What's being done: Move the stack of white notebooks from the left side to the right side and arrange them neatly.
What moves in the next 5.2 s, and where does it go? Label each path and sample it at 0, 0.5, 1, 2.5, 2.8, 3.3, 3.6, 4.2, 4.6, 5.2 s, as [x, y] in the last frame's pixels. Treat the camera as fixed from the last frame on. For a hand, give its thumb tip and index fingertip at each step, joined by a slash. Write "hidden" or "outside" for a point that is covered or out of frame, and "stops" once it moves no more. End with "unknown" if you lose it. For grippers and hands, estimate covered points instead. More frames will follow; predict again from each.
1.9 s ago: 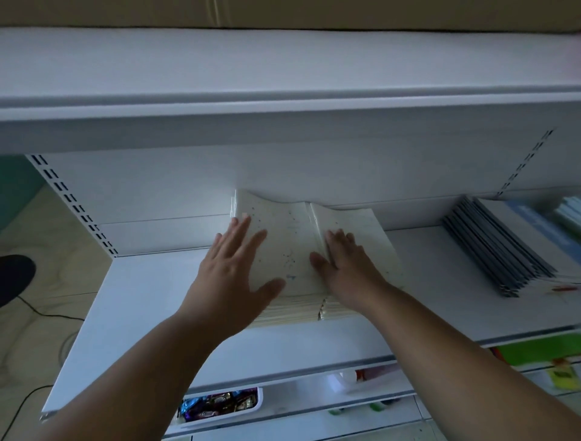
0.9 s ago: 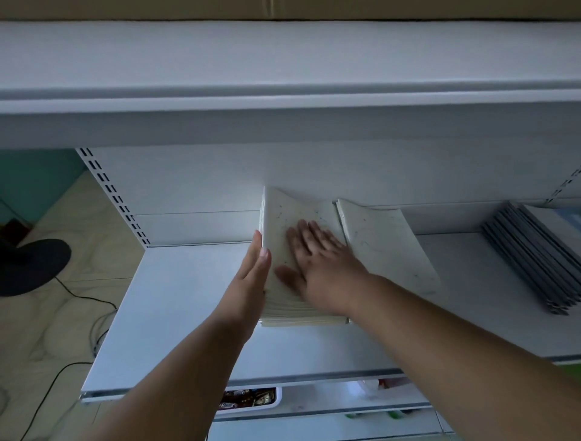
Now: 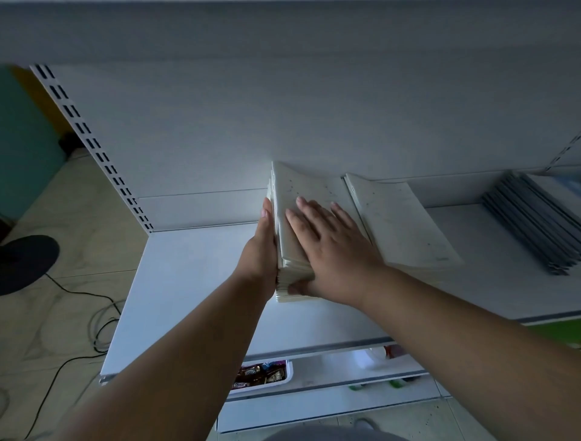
stack of white notebooks: [314, 230] [323, 231] [322, 231] [322, 228] [328, 232] [319, 231] [315, 230] [307, 226] stops
stack of blue-and-white cover notebooks: [543, 218] [543, 218] [543, 218] [543, 218] [543, 218] [543, 218] [543, 218] [543, 218] [543, 218] [511, 226]
left hand: [271, 210]/[300, 213] [296, 240]/[274, 207] [287, 258]/[281, 216] [288, 202]/[291, 182] [313, 182]/[292, 143] [375, 223]/[355, 188] [371, 225]/[357, 188] [398, 228]/[361, 195] [476, 238]/[456, 219] outside/[545, 229]
right hand: [288, 293]/[293, 213] [310, 272]/[311, 226] [314, 274]/[303, 227] [345, 221]/[349, 196] [376, 202]/[377, 178] [400, 204]/[412, 193] [396, 203]/[405, 192] [401, 219]/[403, 197] [503, 201]/[509, 173] outside

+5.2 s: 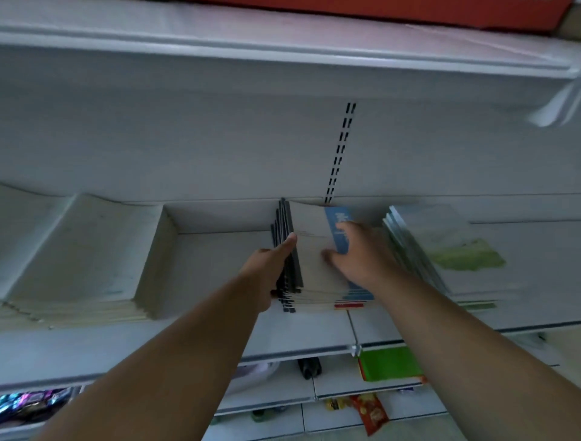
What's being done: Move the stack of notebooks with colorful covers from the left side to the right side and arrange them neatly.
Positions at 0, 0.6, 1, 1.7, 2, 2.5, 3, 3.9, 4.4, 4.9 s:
stack of blue-and-white cover notebooks: [318, 255] [314, 257] [321, 254] [275, 262] [266, 264] [257, 259] [259, 254] [266, 254] stops
left hand: [305, 228]/[293, 261] [301, 242]/[303, 257] [312, 238]/[308, 252] [243, 242]/[248, 258] [228, 262]/[216, 250] [219, 261]/[216, 248] [242, 301]/[207, 242] [237, 322]/[216, 263] [229, 238]/[235, 252] [237, 233]/[242, 247]
right hand: [315, 255]/[335, 232] [309, 254]/[328, 245] [320, 247]/[334, 241] [284, 249]/[280, 250] [267, 282]/[282, 251] [268, 265]/[282, 244] [259, 311]/[287, 236] [285, 245]/[295, 247] [264, 241]/[267, 250] [261, 247]/[269, 247]

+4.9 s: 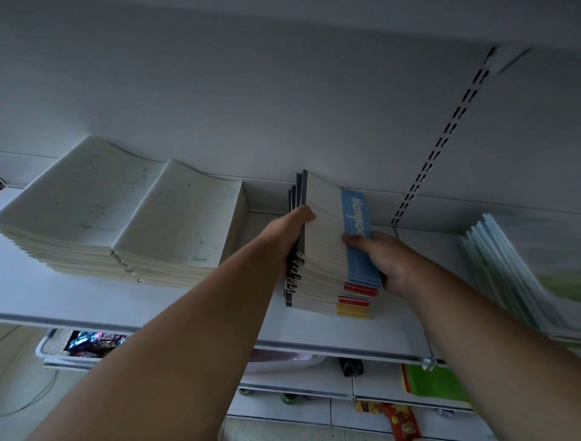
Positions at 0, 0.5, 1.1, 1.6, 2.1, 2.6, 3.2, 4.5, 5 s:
stack of blue-and-white cover notebooks: [330, 242] [321, 244] [309, 244] [306, 244] [314, 241] [310, 241] [311, 239] stops
left hand: [317, 219]/[317, 233] [302, 224]/[307, 238] [260, 253]/[262, 246] [247, 259]/[267, 252] [254, 249]/[274, 248] [286, 260]/[274, 243] [282, 287]/[269, 246] [279, 278]/[272, 254] [293, 263]/[277, 228]
right hand: [338, 236]/[342, 237] [331, 230]/[329, 239] [328, 245]/[329, 245] [329, 232]/[331, 235] [323, 223]/[334, 222] [311, 314]/[360, 237] [319, 303]/[348, 242] [314, 292]/[334, 235] [310, 286]/[331, 239]

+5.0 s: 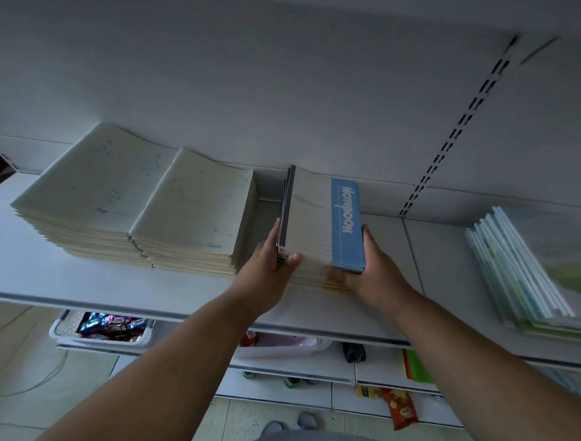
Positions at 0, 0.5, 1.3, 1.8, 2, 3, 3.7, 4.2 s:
stack of blue-and-white cover notebooks: [320, 225] [316, 228] [322, 228] [322, 229] [319, 228] [322, 228] [304, 229] [308, 228]
left hand: [307, 252]/[289, 218] [286, 225]/[289, 231] [296, 202]/[302, 228] [292, 184]/[298, 205] [289, 186]/[304, 207] [287, 199]/[308, 220] [279, 189]/[280, 208] [278, 191]/[268, 195]
right hand: [322, 274]/[342, 229] [355, 229]/[341, 233] [348, 214]/[335, 228] [355, 194]/[333, 211] [351, 188]/[326, 208] [362, 210]/[331, 225] [339, 212]/[321, 222] [346, 198]/[323, 214]

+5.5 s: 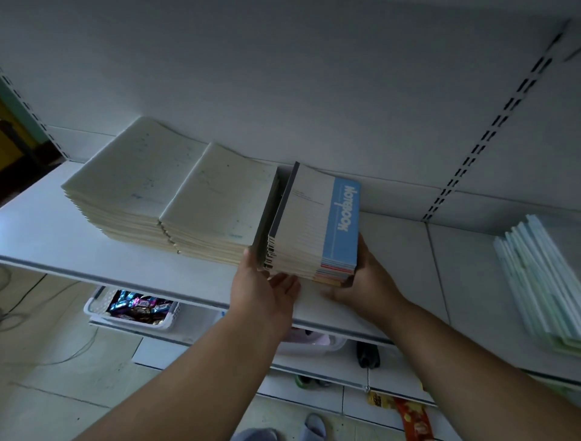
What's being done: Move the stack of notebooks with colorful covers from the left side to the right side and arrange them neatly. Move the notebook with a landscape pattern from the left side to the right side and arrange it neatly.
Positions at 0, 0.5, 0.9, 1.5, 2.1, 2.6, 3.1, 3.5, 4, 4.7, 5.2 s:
stack of blue-and-white cover notebooks: [315, 224] [314, 219] [315, 221] [317, 226] [310, 224] [307, 220] [296, 217] stops
stack of landscape-cover notebooks: [546, 280] [546, 280] [546, 280] [546, 280] [546, 280] [546, 280] [546, 280] [546, 280] [547, 286] [504, 262] [412, 254]
left hand: [253, 246]/[280, 263] [246, 237]/[275, 238] [263, 248]/[274, 254] [297, 178]/[298, 180] [278, 192]/[287, 168] [287, 199]/[304, 178] [481, 276]/[483, 261] [569, 272]/[549, 296] outside/[580, 283] [545, 261]/[542, 248] [422, 234]/[406, 219]
right hand: [322, 292]/[336, 230] [313, 274]/[328, 226] [341, 198]/[338, 208] [347, 195]/[339, 206] [335, 191]/[330, 198] [348, 192]/[371, 183] [572, 242]/outside outside outside outside [476, 234]/[459, 247]

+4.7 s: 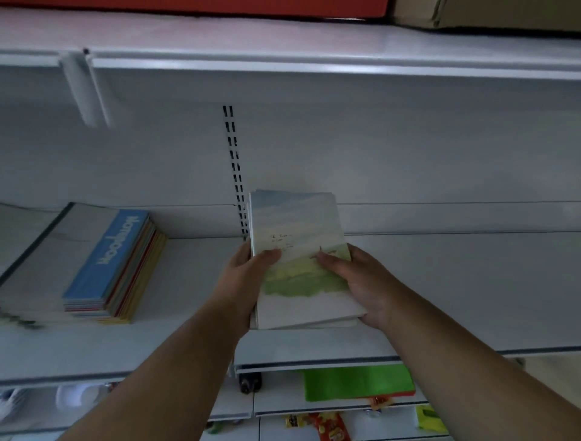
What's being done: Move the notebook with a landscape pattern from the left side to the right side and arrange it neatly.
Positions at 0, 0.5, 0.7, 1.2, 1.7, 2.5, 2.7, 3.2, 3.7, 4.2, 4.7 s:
stack of landscape-cover notebooks: [301, 260] [226, 270] [226, 271] [217, 266] [213, 257] [225, 250] [226, 249] [228, 249] [229, 250] [232, 252] [233, 253]
left hand: [278, 257]/[280, 245] [185, 255]/[186, 241] [170, 257]/[177, 250] [159, 310]/[164, 284] [174, 334]/[166, 304] [180, 312]/[166, 284] [185, 333]/[171, 293] [181, 310]/[162, 287] [167, 314]/[166, 293] [163, 226]/[188, 244] [170, 222]/[188, 235]
right hand: [316, 253]/[314, 250] [216, 246]/[217, 259] [215, 246]/[231, 253] [181, 326]/[222, 264] [217, 330]/[226, 277] [218, 319]/[227, 274] [214, 336]/[218, 274] [226, 314]/[239, 279] [232, 314]/[236, 286] [243, 214]/[227, 232] [241, 207]/[231, 226]

